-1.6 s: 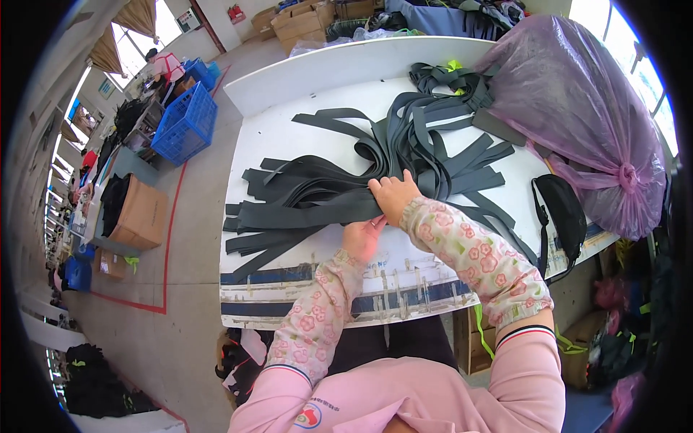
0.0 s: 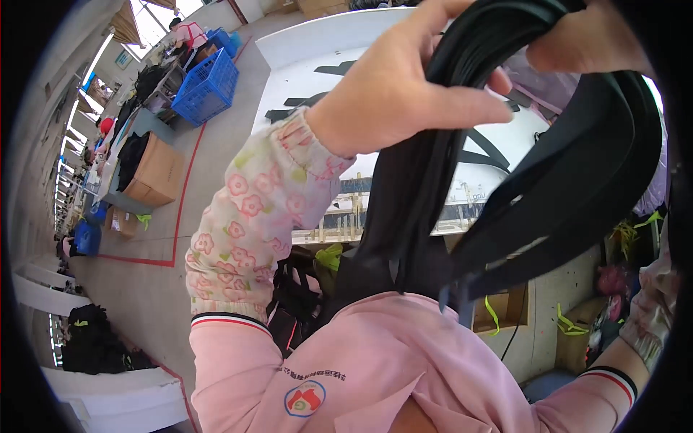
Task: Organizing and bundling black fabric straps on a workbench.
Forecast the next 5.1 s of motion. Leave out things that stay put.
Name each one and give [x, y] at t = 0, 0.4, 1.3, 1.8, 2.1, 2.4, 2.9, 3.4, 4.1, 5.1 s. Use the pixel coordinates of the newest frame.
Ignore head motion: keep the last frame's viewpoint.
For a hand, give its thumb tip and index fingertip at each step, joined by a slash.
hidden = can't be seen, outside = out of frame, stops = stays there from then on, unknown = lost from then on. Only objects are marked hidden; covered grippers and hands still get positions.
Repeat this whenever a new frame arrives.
bundle of black fabric straps: [493, 38] [542, 129] [612, 330] [385, 268] [385, 261] [382, 268] [326, 232] [330, 227] [320, 208] [323, 206]
left hand: [514, 114]/[509, 28] [420, 262]/[441, 236] [417, 277]/[439, 254] [318, 231]/[329, 217] [310, 218]/[317, 202] [299, 220]/[305, 206] [310, 229]/[310, 214] [293, 229]/[320, 203] [300, 213]/[304, 191] [306, 209]/[324, 204]

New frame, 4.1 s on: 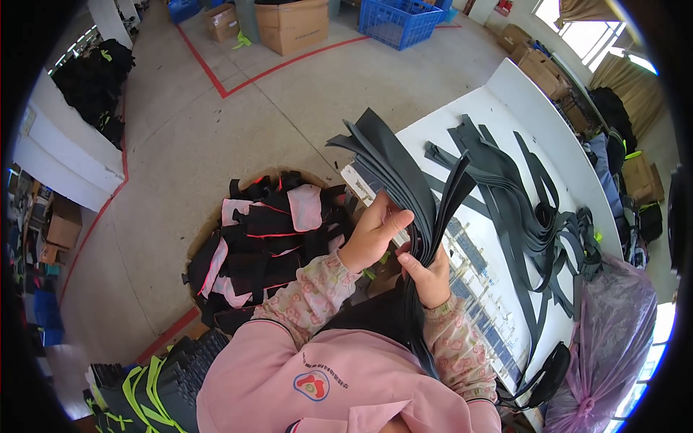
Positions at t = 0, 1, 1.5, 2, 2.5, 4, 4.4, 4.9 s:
bundle of black fabric straps: [420, 222] [433, 226] [421, 233] [405, 236] [416, 249] [434, 260] [442, 274] [444, 273]
left hand: [408, 214]/[407, 181] [422, 219]/[431, 222] [392, 189]/[407, 192] [394, 180]/[424, 165] [425, 215]/[449, 201] [431, 246]/[470, 239] [451, 247]/[480, 232] [454, 253]/[476, 243]
right hand: [399, 258]/[409, 237] [414, 248]/[425, 221] [399, 263]/[418, 228] [384, 281]/[410, 248] [392, 265]/[420, 223] [471, 242]/[478, 228] [491, 226]/[505, 213] [495, 223]/[511, 210]

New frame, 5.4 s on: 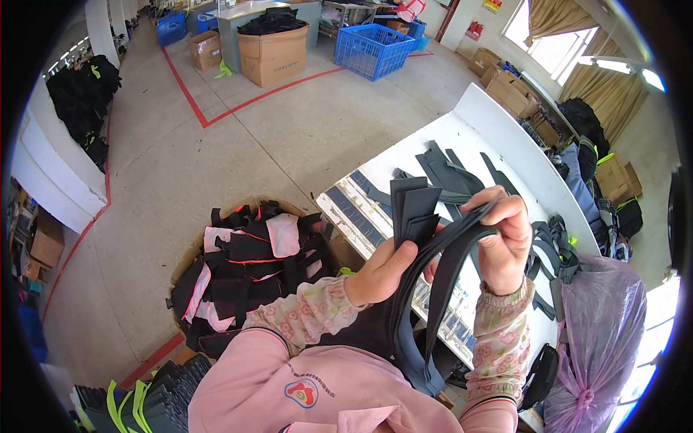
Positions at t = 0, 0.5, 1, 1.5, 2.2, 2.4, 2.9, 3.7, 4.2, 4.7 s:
bundle of black fabric straps: [409, 276] [410, 283] [407, 287] [402, 294] [400, 301] stops
left hand: [410, 245]/[443, 238] [420, 246]/[445, 241] [415, 243]/[443, 246] [417, 260]/[437, 258] [421, 271]/[440, 261] [420, 275]/[436, 267] [423, 276]/[436, 269] [424, 279]/[436, 274] [420, 282]/[437, 273] [417, 264]/[444, 267]
right hand: [476, 232]/[486, 223] [465, 224]/[468, 216] [444, 246]/[444, 217] [442, 258]/[444, 231] [435, 270]/[443, 253] [436, 268]/[445, 245] [436, 268]/[446, 246] [440, 270]/[447, 253] [440, 272]/[448, 257] [444, 271]/[444, 243]

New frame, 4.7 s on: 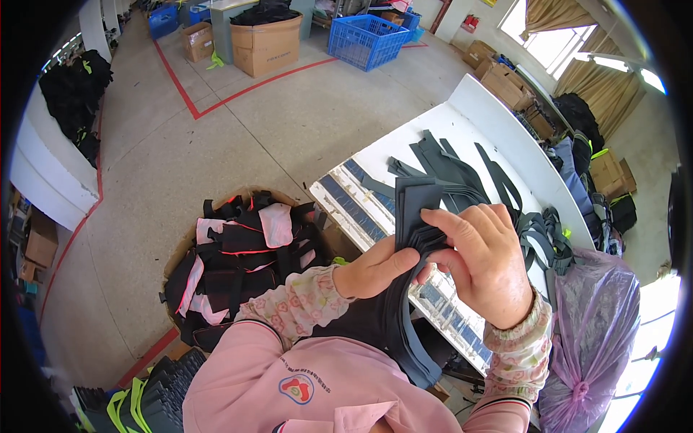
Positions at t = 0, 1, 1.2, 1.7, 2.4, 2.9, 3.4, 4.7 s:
bundle of black fabric straps: [396, 292] [400, 293] [398, 296] [392, 301] [406, 316] [409, 315] [434, 324] [491, 348]
left hand: [414, 251]/[441, 255] [410, 253]/[442, 241] [411, 257]/[439, 250] [414, 280]/[441, 263] [427, 309]/[447, 281] [423, 308]/[445, 286] [418, 314]/[445, 284] [529, 276]/[515, 267]
right hand: [442, 259]/[442, 230] [442, 265]/[440, 216] [443, 266]/[442, 224] [443, 276]/[441, 239] [445, 300]/[418, 225] [454, 319]/[438, 221] [441, 294]/[433, 259] [511, 305]/[524, 301]

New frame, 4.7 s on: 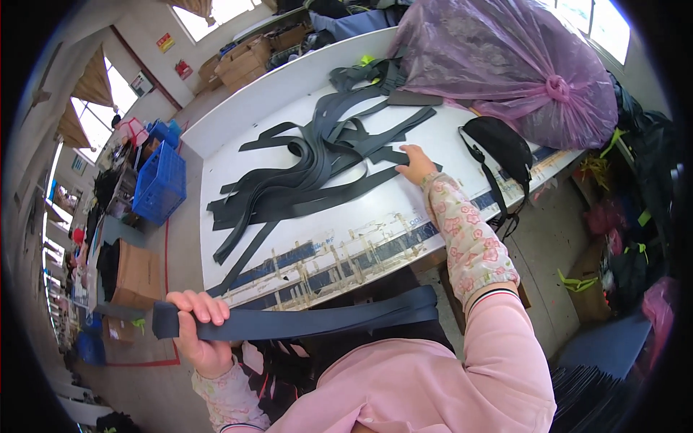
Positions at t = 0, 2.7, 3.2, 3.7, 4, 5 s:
bundle of black fabric straps: [303, 322] [266, 226] [195, 318] [257, 301] [314, 290] [263, 313]
single long black fabric strap: [368, 183] hidden hidden hidden [351, 196] [351, 196]
left hand: [179, 318]/[187, 312] [80, 277]/[85, 279] [120, 334]/[126, 332] [175, 323]/[181, 322] [204, 332]/[207, 335] [209, 324]/[215, 324]
right hand: [396, 172]/[399, 151] [185, 221]/[203, 178] unknown

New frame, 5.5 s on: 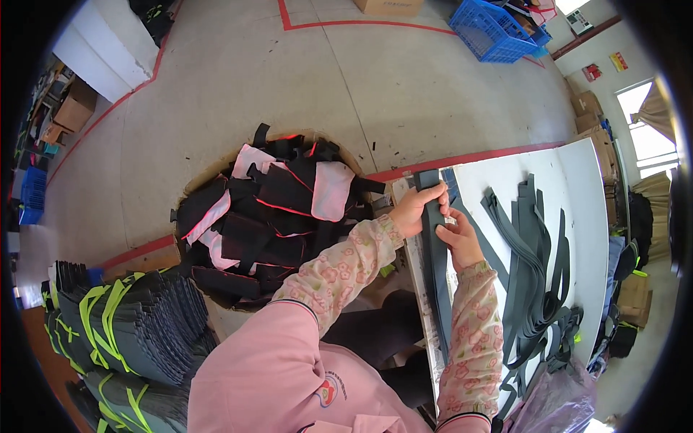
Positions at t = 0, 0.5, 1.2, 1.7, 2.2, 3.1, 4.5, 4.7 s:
bundle of black fabric straps: [437, 276] [444, 277] [446, 282] [426, 238] [431, 321] [443, 355] stops
left hand: [442, 185]/[442, 194] [425, 216]/[430, 203] [440, 220]/[444, 213] [433, 216]/[435, 212] [424, 205]/[428, 203] [431, 314]/[437, 315] [433, 297]/[439, 297] [431, 297]/[436, 296]
right hand: [437, 229]/[443, 211] [440, 231]/[449, 216] [440, 226]/[449, 214] [428, 250]/[445, 229] [443, 379]/[457, 370] [452, 396]/[463, 395] [468, 413]/[460, 412] [468, 414]/[460, 414]

